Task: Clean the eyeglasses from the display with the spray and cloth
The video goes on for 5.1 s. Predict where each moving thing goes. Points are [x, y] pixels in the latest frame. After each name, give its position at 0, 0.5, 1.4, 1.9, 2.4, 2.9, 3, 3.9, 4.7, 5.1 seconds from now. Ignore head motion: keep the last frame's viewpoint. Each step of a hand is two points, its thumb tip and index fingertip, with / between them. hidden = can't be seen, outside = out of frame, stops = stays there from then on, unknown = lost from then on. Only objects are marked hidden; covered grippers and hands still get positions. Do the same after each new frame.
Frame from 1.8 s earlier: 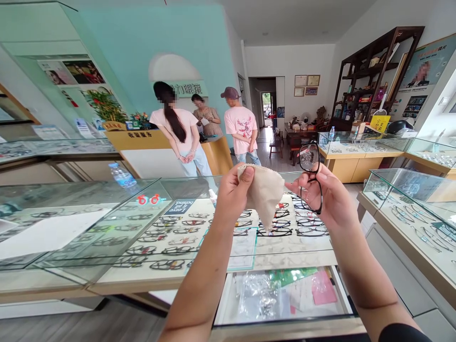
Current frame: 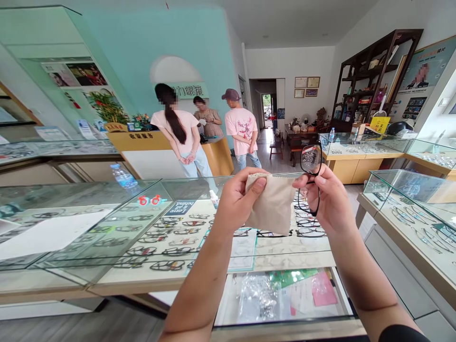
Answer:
black-framed eyeglasses: [311, 179] [308, 180] [307, 183] [311, 185] [303, 186] [305, 184] [305, 183] [312, 182] [309, 194] [314, 188]
beige cleaning cloth: [271, 203] [272, 209] [278, 217] [282, 217] [278, 218] [281, 216] [281, 216] [287, 209] [290, 224] [287, 217]
left hand: [267, 176]/[265, 181] [270, 184]/[264, 192] [270, 196]/[287, 187] [273, 199]/[287, 187] [272, 198]/[287, 189] [271, 189]/[284, 185] [273, 189]/[284, 185] [280, 190]/[281, 183] [289, 210]/[279, 212] [281, 198]/[265, 212]
right hand: [311, 173]/[315, 181] [309, 174]/[313, 181] [309, 179]/[314, 187] [316, 187]/[318, 191] [306, 186]/[311, 191] [306, 182]/[311, 189] [307, 182]/[312, 189] [313, 179]/[320, 188] [312, 198]/[315, 199] [318, 192]/[321, 194]

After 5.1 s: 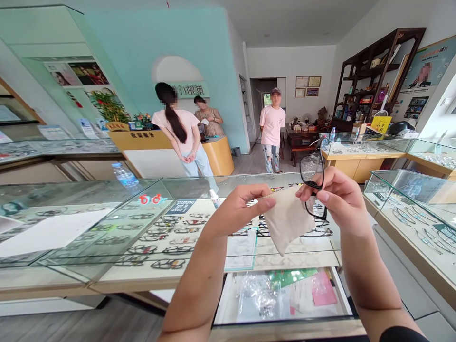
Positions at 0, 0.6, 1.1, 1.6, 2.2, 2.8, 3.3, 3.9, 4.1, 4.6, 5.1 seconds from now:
black-framed eyeglasses: [313, 188] [316, 181] [312, 176] [291, 183] [277, 191] [270, 194] [270, 193] [272, 196] [271, 200] [275, 198] [276, 192]
beige cleaning cloth: [286, 217] [284, 206] [282, 199] [268, 191] [275, 177] [269, 186] [266, 186] [263, 193] [257, 202] [262, 200] [266, 190]
left hand: [281, 198]/[265, 212] [281, 188]/[266, 180] [274, 178]/[260, 186] [261, 169]/[248, 177] [276, 177]/[267, 187] [274, 176]/[268, 186] [278, 184]/[267, 184] [284, 192]/[267, 190] [280, 199]/[265, 194] [265, 177]/[260, 194] [278, 188]/[271, 183]
right hand: [317, 192]/[320, 194] [317, 180]/[323, 188] [310, 172]/[319, 180] [287, 180]/[294, 187] [272, 188]/[279, 196] [270, 193]/[274, 200] [272, 191]/[274, 199] [271, 196]/[270, 203] [270, 203]/[273, 211] [274, 197]/[278, 207] [275, 192]/[276, 202]

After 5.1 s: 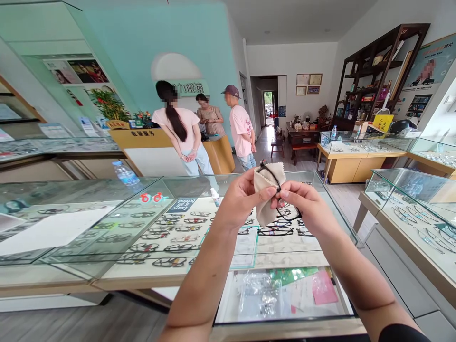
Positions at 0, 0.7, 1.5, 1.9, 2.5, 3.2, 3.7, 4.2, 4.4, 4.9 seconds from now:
black-framed eyeglasses: [278, 191] [276, 190] [272, 199] [276, 197] [271, 198] [272, 198] [279, 192] [275, 196] [281, 189] [290, 182]
beige cleaning cloth: [268, 189] [268, 186] [262, 196] [265, 196] [263, 194] [263, 195] [270, 193] [265, 196] [265, 194] [275, 216]
left hand: [281, 187]/[273, 181] [280, 183]/[271, 185] [269, 177]/[257, 198] [270, 182]/[267, 191] [265, 174]/[262, 193] [270, 177]/[266, 192] [281, 193]/[275, 183] [262, 172]/[262, 190] [255, 167]/[265, 181] [284, 186]/[272, 208]
right hand: [277, 191]/[278, 201] [275, 190]/[276, 200] [271, 203]/[274, 211] [277, 197]/[280, 203] [270, 203]/[273, 210] [271, 201]/[270, 209] [281, 192]/[281, 202] [273, 198]/[276, 205] [286, 187]/[287, 196] [294, 181]/[294, 188]

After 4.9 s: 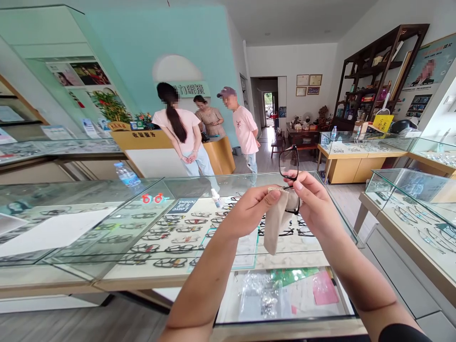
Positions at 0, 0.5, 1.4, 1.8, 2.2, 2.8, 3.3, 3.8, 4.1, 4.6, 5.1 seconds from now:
black-framed eyeglasses: [290, 182] [289, 183] [289, 185] [289, 182] [288, 182] [294, 177] [297, 180] [293, 198] [295, 198] [295, 200] [283, 179]
beige cleaning cloth: [275, 217] [279, 209] [275, 215] [280, 204] [272, 214] [279, 206] [248, 194] [249, 200] [251, 202] [248, 204] [230, 194]
left hand: [284, 187]/[272, 208] [296, 200]/[284, 206] [288, 189]/[283, 206] [298, 202]/[291, 197] [285, 183]/[282, 198] [287, 192]/[284, 204] [256, 173]/[259, 180] [283, 204]/[269, 170] [283, 203]/[277, 177] [279, 204]/[271, 184] [267, 190]/[250, 167]
right hand: [294, 181]/[294, 188] [291, 180]/[293, 189] [288, 185]/[289, 192] [292, 179]/[292, 189] [288, 185]/[287, 195] [297, 176]/[297, 184] [300, 178]/[302, 186] [293, 197]/[297, 209] [297, 199]/[300, 211] [297, 202]/[300, 209] [302, 194]/[317, 172]

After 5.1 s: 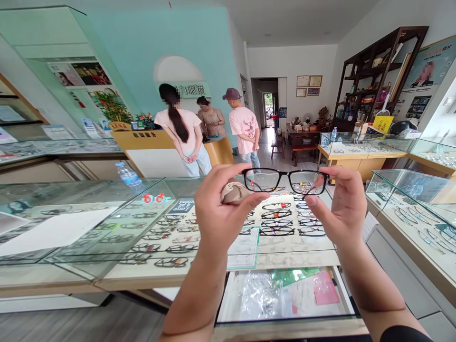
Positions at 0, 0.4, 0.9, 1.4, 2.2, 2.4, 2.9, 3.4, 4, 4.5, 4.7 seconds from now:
black-framed eyeglasses: [285, 179] [292, 173] [296, 171] [295, 171] [292, 171] [289, 170] [287, 171] [287, 172] [288, 171] [285, 172] [285, 173]
beige cleaning cloth: [234, 193] [237, 191] [239, 188] [240, 192] [240, 191] [238, 192] [237, 195] [239, 199] [243, 195] stops
left hand: [270, 190]/[253, 166] [267, 183]/[255, 168] [271, 180]/[259, 164] [270, 184]/[259, 168] [265, 180]/[257, 165] [264, 181]/[254, 166] [262, 182]/[250, 161] [266, 186]/[252, 163] [270, 184]/[250, 157] [271, 183]/[249, 157] [271, 183]/[246, 157]
right hand: [304, 194]/[318, 172] [312, 184]/[325, 164] [314, 183]/[329, 165] [314, 182]/[332, 162] [319, 184]/[329, 165] [317, 182]/[322, 166] [314, 182]/[318, 165] [314, 182]/[314, 166] [314, 186]/[327, 162] [312, 190]/[325, 166] [312, 189]/[325, 166]

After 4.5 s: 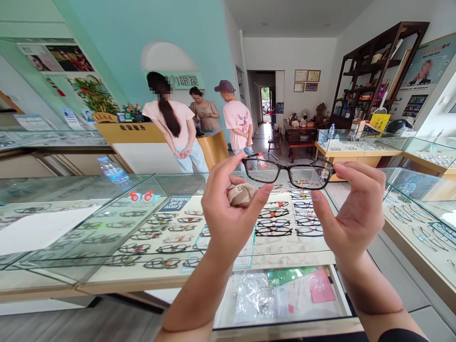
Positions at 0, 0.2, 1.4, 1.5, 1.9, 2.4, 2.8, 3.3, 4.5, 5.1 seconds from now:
black-framed eyeglasses: [286, 172] [286, 173] [288, 173] [288, 173] [286, 174] [282, 175] [282, 174] [290, 176] [281, 176] [289, 205]
beige cleaning cloth: [240, 195] [239, 197] [242, 196] [242, 196] [241, 195] [237, 200] [238, 199] [249, 195] [244, 197] [261, 223]
right hand: [315, 192]/[332, 166] [316, 190]/[332, 166] [318, 189]/[334, 163] [317, 190]/[335, 164] [314, 192]/[333, 168] [310, 189]/[324, 163] [324, 183]/[324, 163] [337, 176]/[330, 172] [318, 170]/[315, 175] [288, 207]/[280, 184]

